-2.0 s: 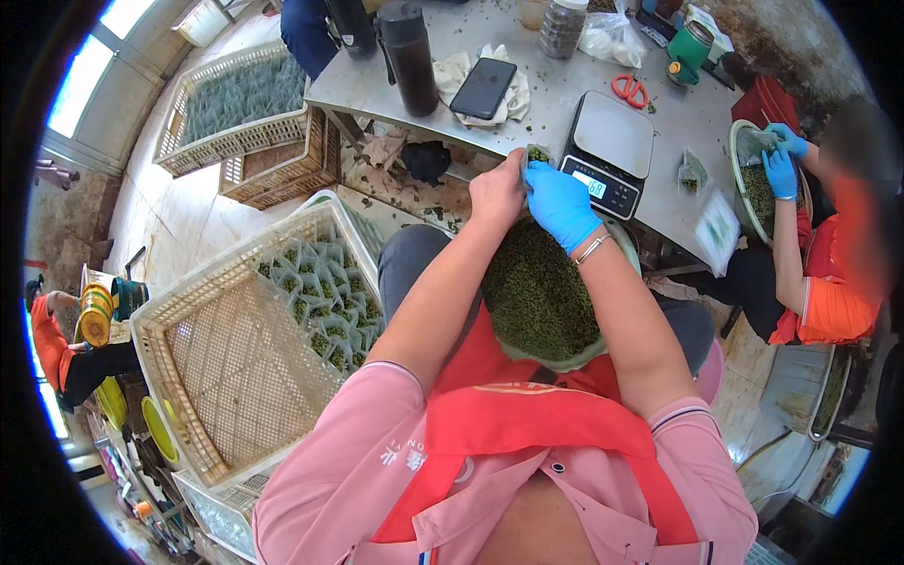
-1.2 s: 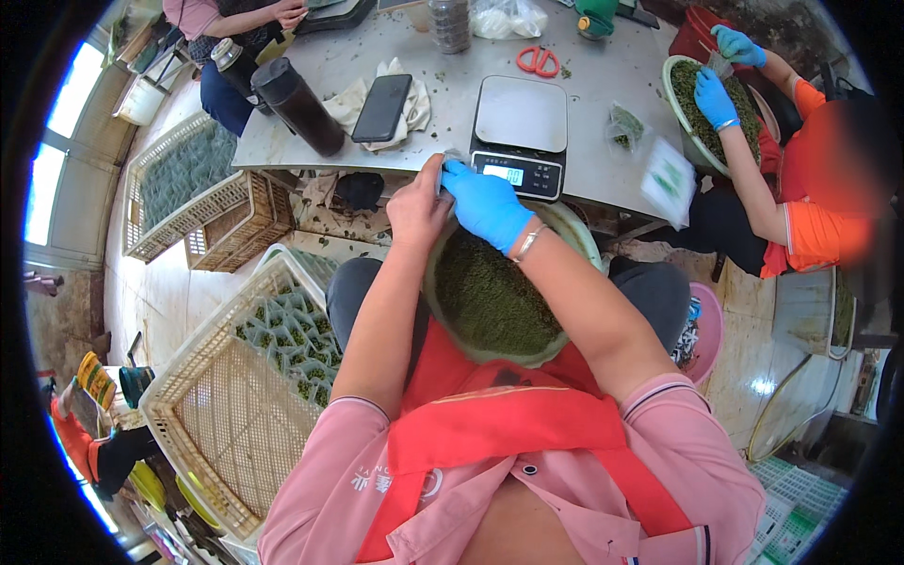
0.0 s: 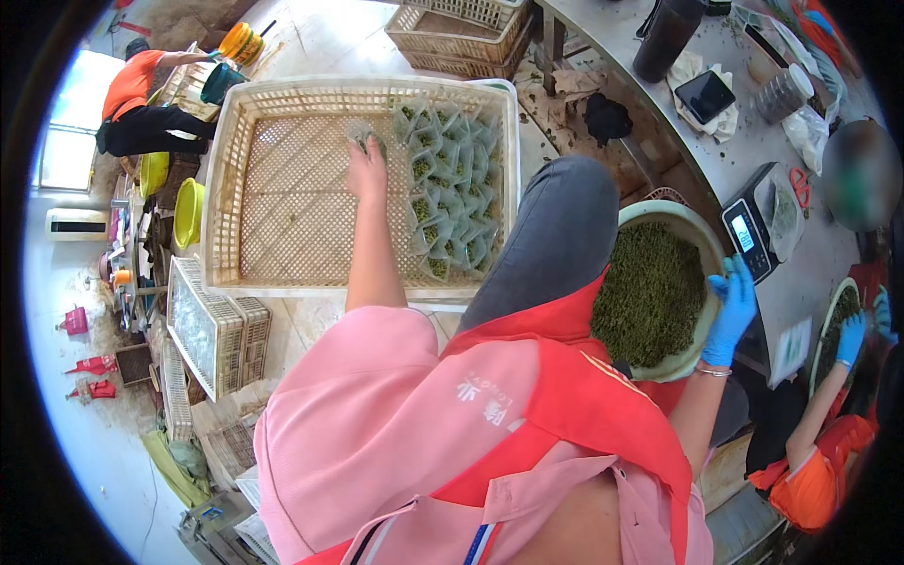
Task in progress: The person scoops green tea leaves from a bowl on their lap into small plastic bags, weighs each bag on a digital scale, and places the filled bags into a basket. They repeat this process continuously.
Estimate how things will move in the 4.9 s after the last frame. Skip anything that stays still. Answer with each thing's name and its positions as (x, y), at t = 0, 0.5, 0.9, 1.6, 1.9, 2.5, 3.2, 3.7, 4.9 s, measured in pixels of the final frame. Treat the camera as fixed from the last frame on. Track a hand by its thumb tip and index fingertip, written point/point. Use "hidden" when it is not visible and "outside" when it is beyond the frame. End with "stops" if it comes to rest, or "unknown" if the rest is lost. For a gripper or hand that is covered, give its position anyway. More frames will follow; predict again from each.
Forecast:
small plastic bag of tea leaves: (364, 138) (408, 120) hidden hidden hidden hidden hidden hidden hidden
small plastic bag of tea leaves: (781, 206) (781, 206) (781, 206) (781, 206) (781, 206) (781, 206) (783, 206) (716, 187) (679, 145)
small plastic bag of tea leaves: hidden hidden hidden hidden hidden hidden (813, 307) (813, 307) (804, 233)
left hand: (378, 138)/(360, 140) (434, 123)/(405, 106) (671, 266)/(680, 252) (658, 290)/(664, 276) (662, 289)/(667, 276) (676, 281)/(679, 269) (704, 199)/(705, 182) (694, 196)/(706, 163) (673, 137)/(666, 132)
right hand: (736, 277)/(738, 260) (634, 309)/(645, 299) (655, 302)/(663, 292) (753, 249)/(772, 231) (749, 264)/(759, 256) (739, 267)/(745, 264) (765, 225)/(767, 219) (714, 209)/(710, 198) (803, 256)/(812, 240)

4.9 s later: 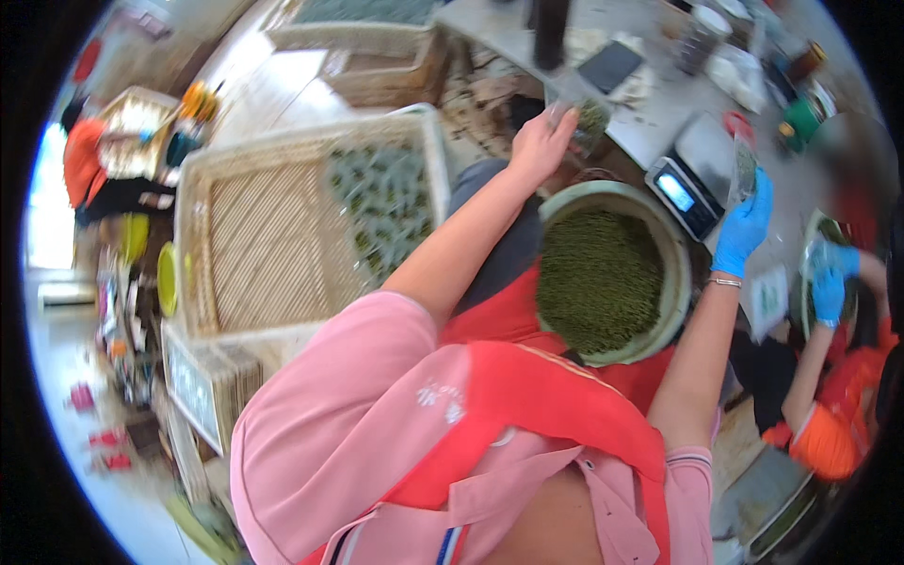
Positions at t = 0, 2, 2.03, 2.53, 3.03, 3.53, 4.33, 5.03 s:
small plastic bag of tea leaves: (743, 169) (714, 163) stops
left hand: (569, 114)/(568, 113) (609, 265)/(621, 242) (609, 263)/(619, 242) (631, 264)/(636, 244) (627, 251)/(626, 247) (628, 267)/(624, 263) (618, 257)/(616, 254) (621, 281)/(625, 276)
right hand: (752, 195)/(757, 175) (694, 209)/(702, 186) (694, 206)/(701, 185) (647, 254)/(645, 249) (645, 256)/(640, 254) (643, 250)/(640, 249) (687, 252)/(686, 237) (651, 265)/(649, 263)

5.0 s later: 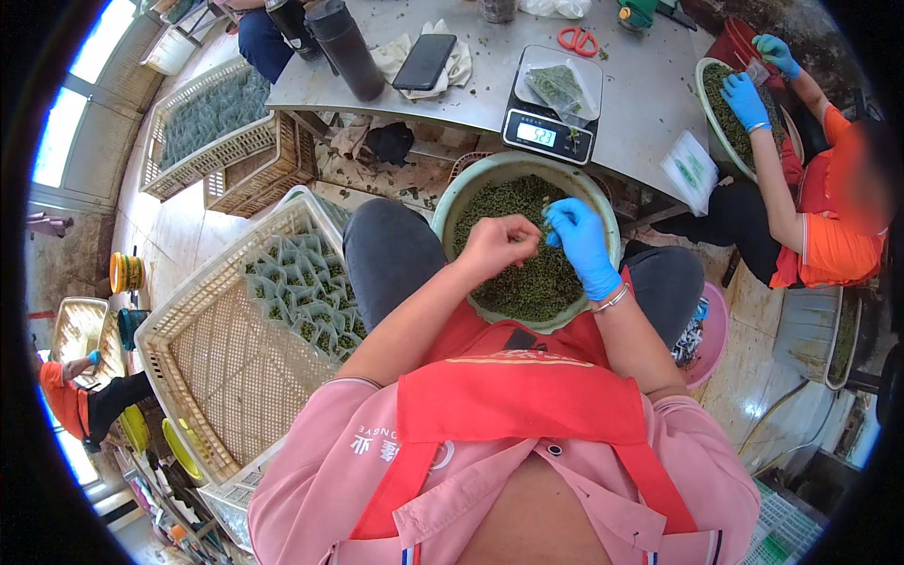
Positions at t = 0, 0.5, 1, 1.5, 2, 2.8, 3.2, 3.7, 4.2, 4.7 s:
small plastic bag of tea leaves: (558, 88) (558, 88) (556, 87) (474, 117) (481, 118) (459, 116) (447, 126) (231, 267) (291, 318) (305, 322)
small plastic bag of tea leaves: hidden hidden hidden hidden hidden (665, 118) (629, 84) (580, 86) stops
left hand: (533, 242)/(535, 235) (533, 263)/(536, 253) (487, 158)/(483, 143) (484, 144)/(463, 116) (470, 144)/(465, 111) (464, 126)/(437, 110) (434, 127)/(419, 116) (222, 276)/(216, 276) (293, 324)/(285, 333) (311, 331)/(290, 332)
right hand: (553, 211)/(551, 211) (577, 154)/(578, 140) (566, 135)/(567, 115) (491, 138)/(491, 137) (478, 144)/(474, 134) (661, 148)/(663, 118) (648, 88)/(641, 79) (525, 204)/(527, 190) (530, 242)/(533, 232) (548, 246)/(543, 241)

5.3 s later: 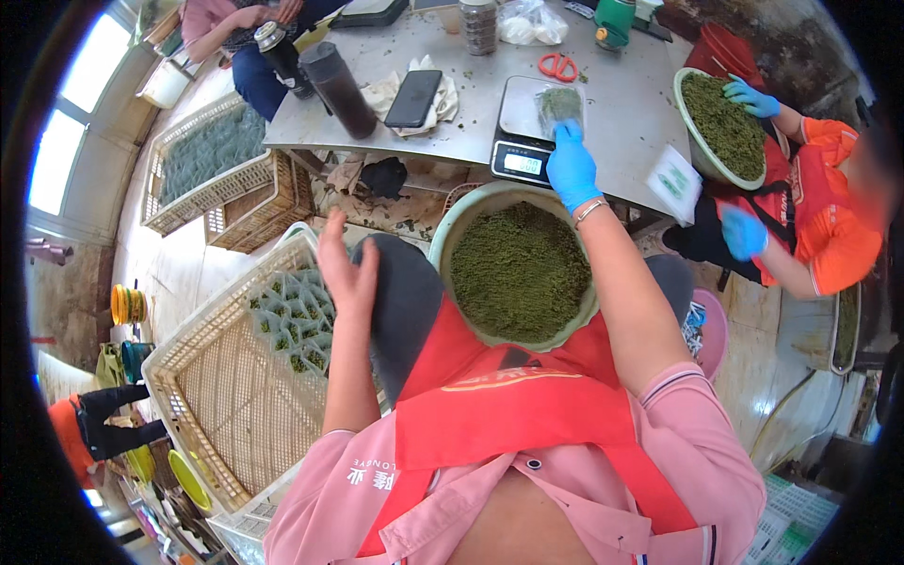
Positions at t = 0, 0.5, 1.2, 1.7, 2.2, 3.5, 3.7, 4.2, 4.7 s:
small plastic bag of tea leaves: (559, 107) (558, 107) (552, 118) (537, 116) (536, 116) (535, 115) (535, 115) (542, 115) (543, 119)
left hand: (366, 242)/(341, 214) (466, 224)/(461, 192) (488, 239)/(489, 212) (506, 234)/(508, 213) (505, 227)/(507, 211) (539, 206)/(545, 182) (527, 249)/(526, 231) (518, 129)/(526, 86) (523, 136)/(542, 91)
right hand: (559, 148)/(556, 128) (565, 144)/(558, 122) (552, 158)/(551, 141) (542, 154)/(562, 164) (542, 143)/(550, 142) (552, 204)/(553, 209) (561, 173)/(559, 166) (551, 135)/(556, 129) (547, 138)/(557, 133)

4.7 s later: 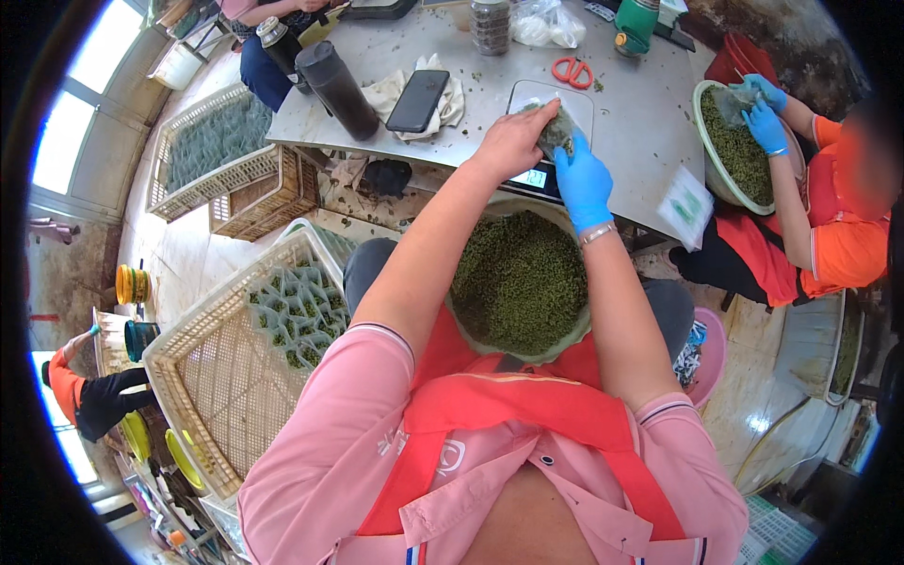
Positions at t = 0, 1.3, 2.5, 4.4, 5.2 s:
left hand: (532, 147)/(556, 101) (539, 252)/(531, 242) (546, 255)/(550, 223) (530, 247)/(529, 243) (531, 271)/(531, 266)
right hand: (558, 150)/(570, 145) (544, 236)/(546, 237) (565, 150)/(570, 151) (548, 236)/(549, 233) (551, 244)/(546, 239)

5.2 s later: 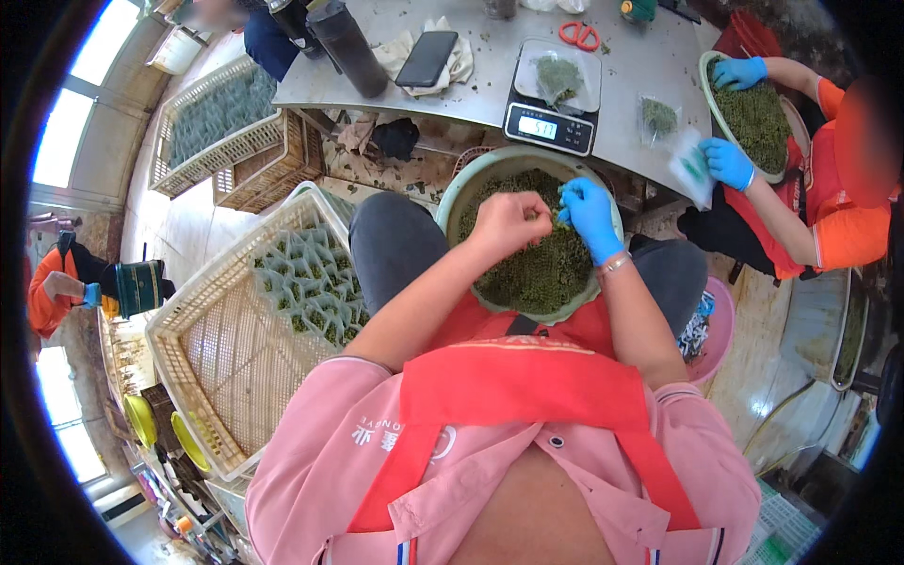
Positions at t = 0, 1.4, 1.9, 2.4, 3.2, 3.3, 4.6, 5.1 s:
small plastic bag of tea leaves: (558, 78) (558, 78) (531, 66) (470, 111) (496, 112) (498, 113) (268, 256) (314, 325)
small plastic bag of tea leaves: (657, 119) (657, 119) (657, 119) (657, 119) (657, 119) (657, 119) (551, 70) (559, 67)
left hand: (542, 220)/(542, 217) (524, 198)/(526, 170) (490, 124)/(477, 100) (477, 136)/(456, 106) (480, 135)/(474, 102) (478, 133)/(475, 101) (262, 264)/(261, 256) (334, 335)/(308, 338)
right hand: (561, 198)/(556, 193) (576, 170)/(577, 148) (542, 91)/(544, 94) (486, 127)/(481, 119) (492, 141)/(485, 123) (490, 139)/(484, 123) (586, 95)/(584, 80) (530, 243)/(533, 227)

